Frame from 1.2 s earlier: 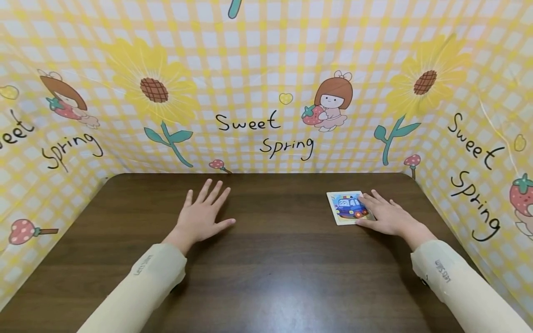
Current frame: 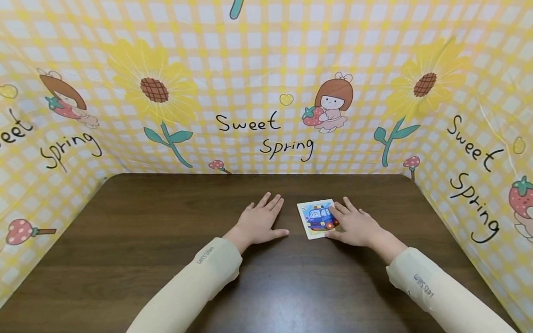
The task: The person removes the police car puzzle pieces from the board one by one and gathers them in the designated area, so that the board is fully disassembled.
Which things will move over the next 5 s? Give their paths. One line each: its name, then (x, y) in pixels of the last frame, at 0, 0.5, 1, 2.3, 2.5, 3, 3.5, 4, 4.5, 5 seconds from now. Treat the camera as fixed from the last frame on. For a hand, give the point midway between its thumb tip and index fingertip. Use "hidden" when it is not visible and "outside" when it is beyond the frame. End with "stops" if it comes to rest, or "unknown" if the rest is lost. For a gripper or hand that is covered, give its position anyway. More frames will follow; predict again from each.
police car puzzle board: (320, 218) (306, 226) (301, 233) (288, 261) (286, 268) (282, 280) stops
blue and yellow corner puzzle piece: (306, 209) (294, 216) (288, 221) (274, 247) (272, 252) (268, 263) stops
puzzle piece with siren lights: (316, 207) (304, 214) (299, 220) (287, 246) (285, 251) (282, 262) stops
light blue corner puzzle piece: (326, 207) (315, 213) (310, 220) (299, 246) (298, 251) (295, 262) stops
dark blue puzzle piece with eye: (310, 219) (297, 227) (291, 234) (275, 260) (273, 267) (268, 278) stops
blue puzzle piece with windshield: (320, 217) (307, 225) (302, 232) (288, 260) (286, 266) (282, 277) stops
left hand: (277, 214) (284, 224) (279, 233) (261, 260) (260, 265) (256, 277) (253, 274) stops
right hand: (317, 219) (304, 227) (302, 233) (294, 260) (293, 265) (290, 277) (281, 267) (263, 263) stops

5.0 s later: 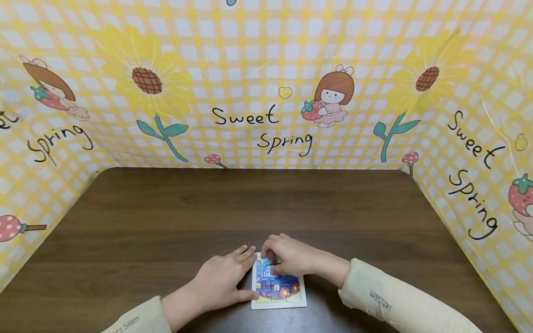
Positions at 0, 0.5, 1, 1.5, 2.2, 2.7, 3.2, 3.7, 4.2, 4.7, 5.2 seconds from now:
blue and yellow corner puzzle piece: (263, 262) (263, 262) (263, 262) (262, 263) (289, 248) (313, 244) (321, 248) stops
right hand: (258, 264) (258, 262) (258, 259) (255, 256) (282, 242) (305, 238) (312, 243) (313, 237) (283, 244) (265, 258) (263, 265)

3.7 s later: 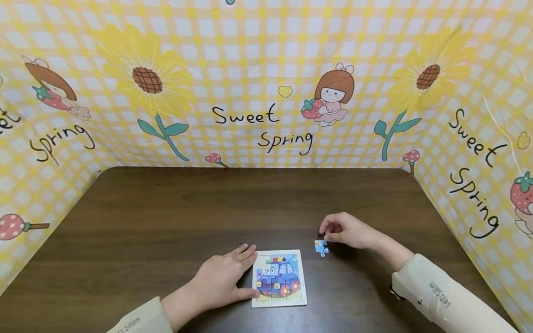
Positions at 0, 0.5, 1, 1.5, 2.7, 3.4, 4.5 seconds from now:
puzzle piece with siren lights: (278, 260) (278, 260) (278, 260) (277, 259) (276, 258) (278, 256) (323, 235)
right hand: (314, 235) (283, 243) (265, 257) (263, 264) (264, 260) (268, 253) (310, 232)

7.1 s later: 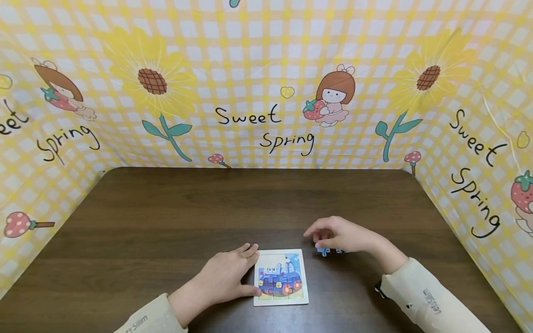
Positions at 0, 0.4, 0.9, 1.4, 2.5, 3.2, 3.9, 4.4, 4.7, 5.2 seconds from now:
light blue corner puzzle piece: (293, 260) (293, 260) (293, 260) (293, 259) (292, 258) (310, 247) (341, 244) (360, 242) stops
right hand: (301, 241) (282, 255) (281, 266) (281, 266) (279, 255) (297, 243) (329, 238) (346, 236) (348, 237) (350, 234)

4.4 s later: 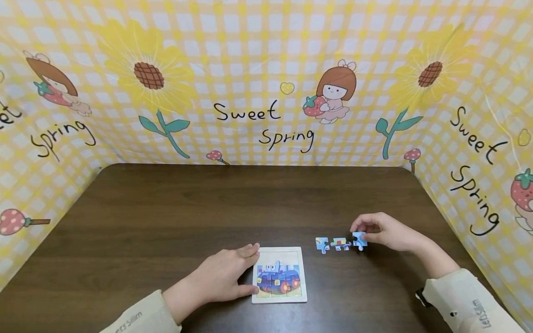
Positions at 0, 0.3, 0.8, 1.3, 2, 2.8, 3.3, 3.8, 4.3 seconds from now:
right hand: (345, 234) (347, 235) (350, 232) (328, 228) (272, 247) (263, 267) stops

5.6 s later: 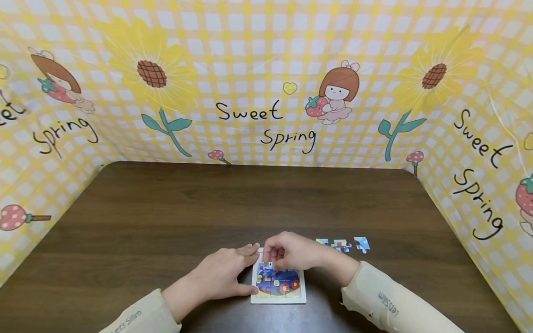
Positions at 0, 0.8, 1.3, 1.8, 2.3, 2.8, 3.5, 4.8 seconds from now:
dark blue puzzle piece with eye: (266, 269) (286, 264) (307, 264) (322, 264) (327, 265) (327, 266) (328, 270) hidden
right hand: (262, 264) (280, 259) (301, 258) (316, 258) (320, 260) (319, 256) (278, 261) (272, 265)

